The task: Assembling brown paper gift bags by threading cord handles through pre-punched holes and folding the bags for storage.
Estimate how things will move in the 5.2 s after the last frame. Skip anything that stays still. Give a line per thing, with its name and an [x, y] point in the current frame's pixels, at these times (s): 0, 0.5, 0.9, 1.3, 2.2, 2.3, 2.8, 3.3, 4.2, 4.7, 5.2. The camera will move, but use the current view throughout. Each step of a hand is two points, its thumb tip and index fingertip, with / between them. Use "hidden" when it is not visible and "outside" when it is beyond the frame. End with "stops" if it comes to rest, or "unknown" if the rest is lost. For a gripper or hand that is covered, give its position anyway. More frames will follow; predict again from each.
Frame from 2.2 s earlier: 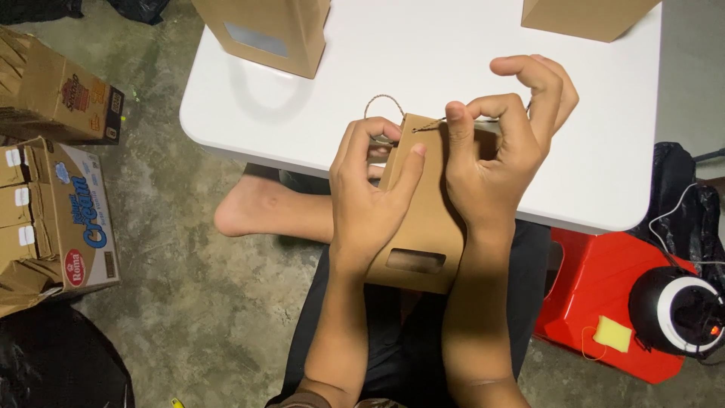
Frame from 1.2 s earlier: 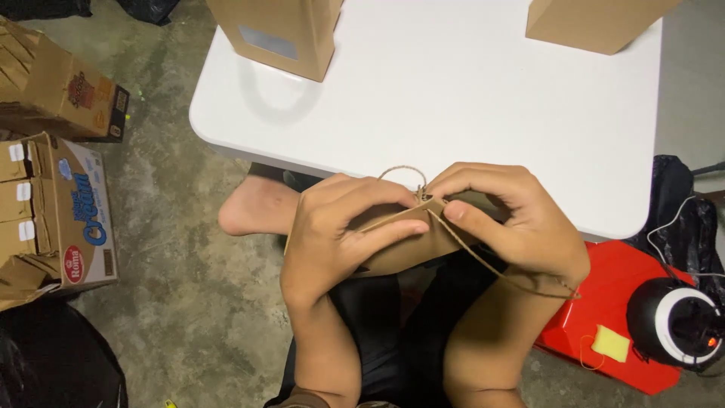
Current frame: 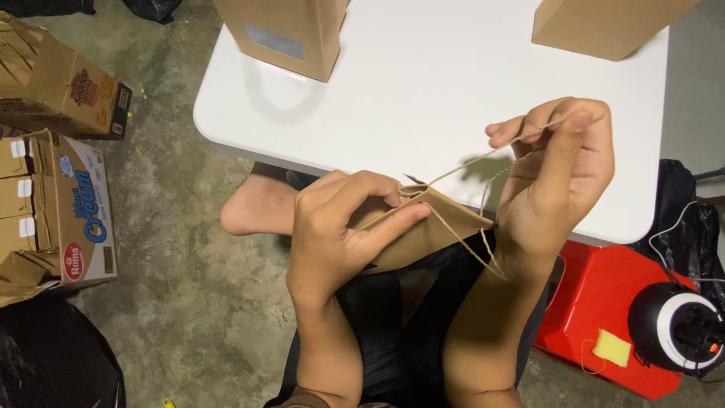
brown paper gift bag with window and cord handles: [421, 235] [419, 228] [414, 224] [409, 223] [396, 288] [386, 290] [246, 307] [245, 142] outside [221, 15] [240, 31]
left hand: [427, 206]/[392, 208] [432, 206]/[411, 179] [428, 202]/[407, 197] [413, 190]/[403, 182] [415, 242]/[406, 229] [397, 242]/[390, 230] [205, 229]/[221, 208] [240, 190]/[102, 120] [320, 146]/[228, 91] [315, 144]/[253, 86] [316, 136]/[262, 79]
right hand: [585, 114]/[549, 130] [613, 113]/[568, 124] [618, 117]/[575, 128] [595, 107]/[566, 115] [552, 192]/[531, 180] [571, 205]/[534, 186] [411, 303]/[397, 178] [355, 174]/[349, 126] [298, 81]/[317, 9] [286, 82]/[316, 12] [298, 87]/[329, 23]

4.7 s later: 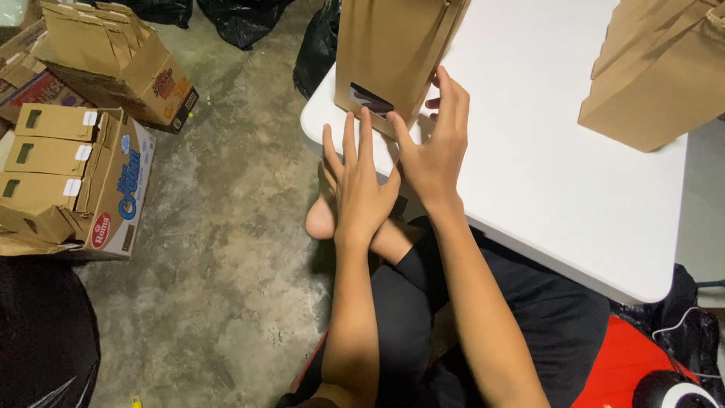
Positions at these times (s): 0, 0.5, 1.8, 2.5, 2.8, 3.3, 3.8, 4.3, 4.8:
brown paper gift bag with window and cord handles: [393, 54] [391, 67] [414, 43] [418, 30] stops
brown paper gift bag with window and cord handles: [666, 93] [666, 93] [666, 93] [666, 93] [694, 86] [667, 147] [513, 212] [527, 229] [527, 246]
row of brown paper gift bags: hidden hidden [468, 42] [480, 15] stops
left hand: [393, 166]/[365, 110] [396, 159]/[371, 106] [419, 128]/[387, 80] [417, 126]/[389, 92] [418, 129]/[391, 98] [435, 180]/[425, 159] [474, 215]/[464, 156] [499, 232]/[497, 185] [492, 237]/[497, 201]
right hand: [393, 112]/[439, 68] [395, 118]/[435, 79] [441, 119]/[502, 92] [590, 87]/outside [597, 98]/outside [561, 154]/[700, 163] [584, 228]/[583, 179] [557, 206]/[573, 199] [571, 204]/[577, 204]

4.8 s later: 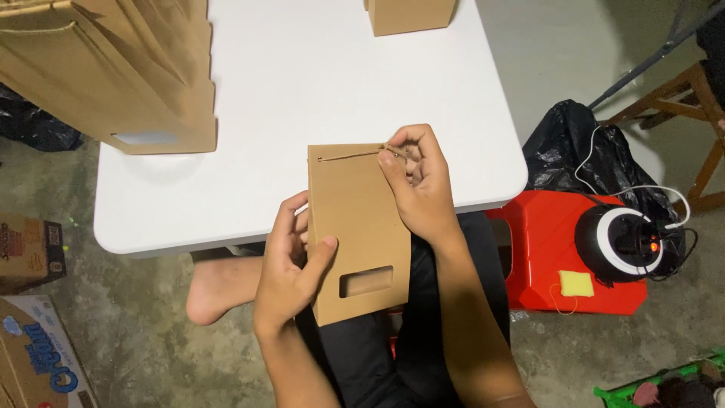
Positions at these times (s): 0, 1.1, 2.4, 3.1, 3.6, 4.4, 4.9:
brown paper gift bag with window and cord handles: [358, 230] [497, 333] [323, 270] [311, 264] [309, 286] [310, 272] [368, 315]
left hand: [330, 237]/[321, 194] [442, 270]/[440, 298] [272, 209]/[286, 193] [256, 211]/[272, 198] [274, 215]/[287, 198] [273, 220]/[271, 195] [313, 212]/[327, 187]
right hand: [387, 154]/[394, 148] [352, 157]/[329, 166] [295, 205]/[296, 206] [398, 175]/[392, 142] [289, 206]/[295, 206] [375, 170]/[379, 168] [339, 227]/[333, 209]

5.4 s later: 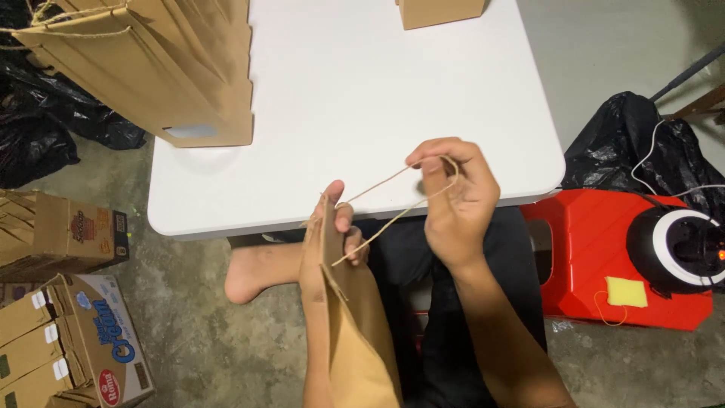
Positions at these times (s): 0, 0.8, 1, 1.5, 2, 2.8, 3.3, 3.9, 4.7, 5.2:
brown paper gift bag with window and cord handles: [357, 323] [403, 321] [400, 301] [378, 267] [358, 282] [318, 309] [324, 344] [290, 272] [133, 178] [118, 132]
left hand: [321, 212]/[340, 186] [369, 251]/[381, 222] [353, 231]/[363, 211] [364, 219]/[372, 202] [351, 229]/[358, 223] [322, 259]/[330, 238] [341, 288]/[342, 283] [221, 241]/[238, 241] [170, 234]/[93, 220] [129, 181]/[38, 130]
right hand: [430, 155]/[425, 155] [547, 118]/[538, 112] [526, 121]/[524, 105] [516, 131]/[421, 131] [378, 256]/[389, 160] [390, 286]/[383, 226] [388, 223]/[383, 204] [418, 233]/[417, 149] [199, 222]/[194, 156] [177, 186]/[188, 123]

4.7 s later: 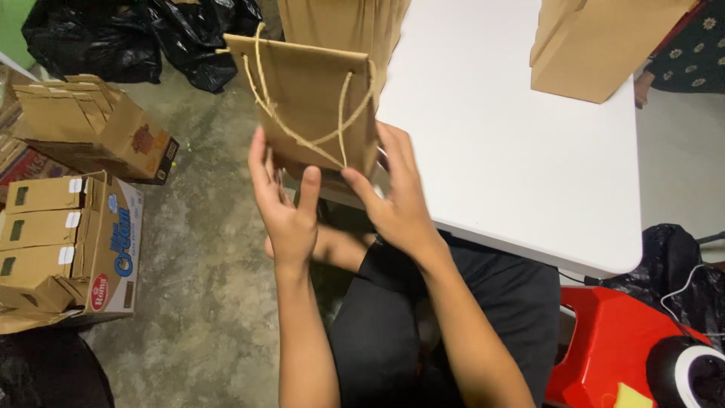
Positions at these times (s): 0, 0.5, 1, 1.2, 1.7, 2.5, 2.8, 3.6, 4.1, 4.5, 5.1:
brown paper gift bag with window and cord handles: [315, 111] [300, 70] [315, 61] [320, 59] [319, 60] [332, 50] [336, 44] [345, 39] [348, 39] [351, 36] [353, 35]
left hand: [317, 169]/[260, 131] [295, 113]/[239, 42] [324, 112]/[274, 42] [326, 118]/[310, 62] [326, 113]/[311, 64] [337, 97]/[322, 49] [344, 91]/[325, 43] [347, 86]/[334, 42] [348, 85]/[338, 39] [350, 82]/[340, 33] [351, 79]/[345, 36]
right hand: [345, 169]/[368, 114] [316, 134]/[353, 87] [309, 131]/[394, 63] [311, 124]/[389, 55] [313, 120]/[387, 52] [325, 103]/[395, 35] [331, 99]/[399, 29] [334, 97]/[405, 30] [334, 95]/[407, 30] [341, 94]/[408, 28] [343, 94]/[411, 27]

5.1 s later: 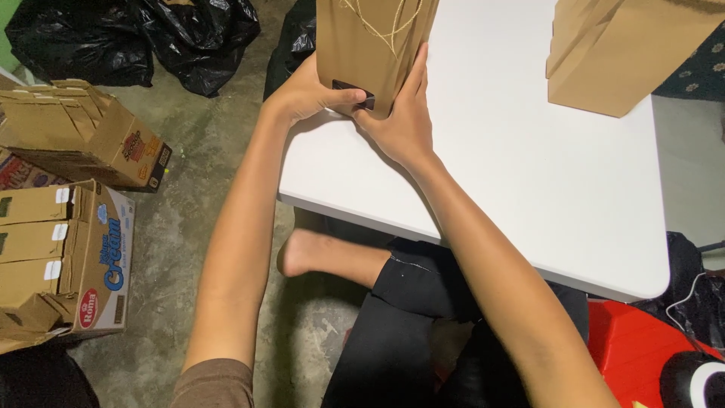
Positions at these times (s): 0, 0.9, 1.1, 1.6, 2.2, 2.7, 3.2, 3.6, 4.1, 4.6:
left hand: [367, 96]/[358, 49] [369, 95]/[358, 43] [368, 94]/[356, 46] [364, 79]/[353, 43] [363, 74]/[353, 40] [368, 79]/[354, 40] stops

